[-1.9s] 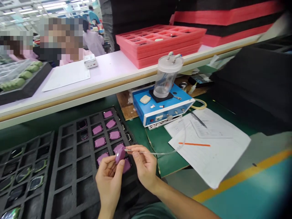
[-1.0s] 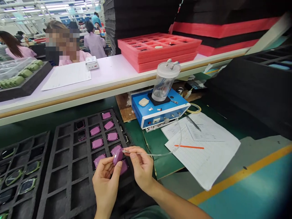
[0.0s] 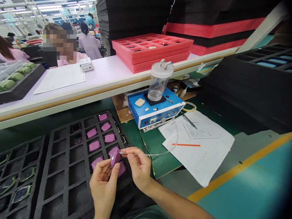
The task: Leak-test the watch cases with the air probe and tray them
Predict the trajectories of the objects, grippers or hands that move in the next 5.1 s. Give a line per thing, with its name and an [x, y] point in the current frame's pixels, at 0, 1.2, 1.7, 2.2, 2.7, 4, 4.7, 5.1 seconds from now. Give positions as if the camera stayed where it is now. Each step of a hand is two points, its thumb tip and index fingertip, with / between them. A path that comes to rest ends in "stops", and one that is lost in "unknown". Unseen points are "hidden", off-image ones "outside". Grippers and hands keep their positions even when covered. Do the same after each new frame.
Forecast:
air probe with clear tube: [125, 153] [124, 158] [124, 160] [126, 158] [124, 161] [124, 160] [125, 157] [124, 157]
purple watch case: [115, 158] [91, 124] stops
purple watch case: [78, 139] hidden hidden [106, 160] [116, 161] [116, 159] [118, 156] [118, 157]
left hand: [120, 164]/[112, 163] [81, 135]/[78, 133] [82, 144]/[79, 138] [109, 159]/[105, 151] [123, 164]/[118, 157] [123, 163]/[119, 156] [121, 162]/[116, 155] [121, 161]/[115, 155]
right hand: [130, 154]/[125, 154] [130, 158]/[126, 158] [129, 158]/[125, 159] [132, 161]/[128, 160] [130, 161]/[125, 161] [131, 161]/[125, 160] [130, 158]/[125, 158] [130, 158]/[125, 158]

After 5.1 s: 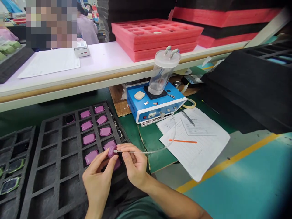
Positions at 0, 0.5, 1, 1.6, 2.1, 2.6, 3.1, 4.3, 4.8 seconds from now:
air probe with clear tube: [119, 152] [119, 152] [119, 152] [118, 154] [119, 154] [119, 153] [118, 152] [118, 158] [118, 162]
purple watch case: [112, 151] [112, 151] [112, 152] [114, 152] [115, 152] [113, 152] [113, 151] [75, 193] [75, 193]
left hand: [116, 156]/[109, 149] [116, 155]/[109, 149] [116, 155]/[110, 149] [117, 158]/[112, 150] [117, 158]/[112, 150] [116, 157]/[111, 150] [117, 157]/[111, 149] [61, 162]/[68, 157] unknown
right hand: [125, 153]/[120, 153] [125, 153]/[119, 153] [125, 153]/[119, 153] [125, 155]/[120, 154] [125, 154]/[119, 154] [124, 153]/[119, 153] [124, 153]/[119, 153] [126, 159]/[123, 157] unknown

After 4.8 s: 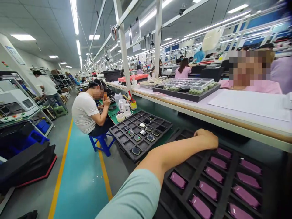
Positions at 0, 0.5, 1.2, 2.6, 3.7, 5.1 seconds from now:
purple watch case: hidden hidden [246, 206] [245, 205] [247, 206] [242, 200]

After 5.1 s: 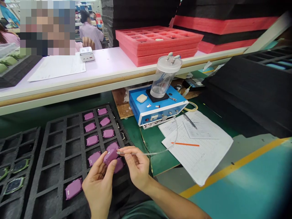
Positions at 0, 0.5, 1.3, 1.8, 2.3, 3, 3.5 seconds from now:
air probe with clear tube: [122, 153] [122, 152] [122, 154] [122, 154] [122, 154] [123, 156] [138, 195]
purple watch case: [111, 156] [111, 157] [111, 157] [112, 157] [111, 156] [112, 157] [78, 166]
left hand: [116, 159]/[106, 150] [116, 160]/[106, 151] [116, 159]/[107, 152] [116, 160]/[109, 152] [116, 159]/[107, 152] [118, 161]/[111, 151] [72, 168]/[75, 160]
right hand: [127, 154]/[122, 153] [127, 154]/[122, 153] [127, 154]/[123, 153] [128, 156]/[123, 156] [127, 154]/[122, 154] [128, 157]/[124, 156] [148, 205]/[144, 194]

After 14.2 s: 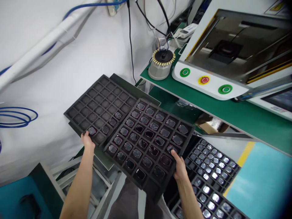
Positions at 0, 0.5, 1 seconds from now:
black foam tray full of watch cases: [148, 144] [149, 144] [151, 136]
mostly empty black foam tray: [100, 109] [107, 107] [107, 107]
purple watch case: [118, 115] [118, 116] [152, 174]
left hand: [87, 127]/[87, 127] [120, 117]/[119, 113] [151, 173]/[151, 167]

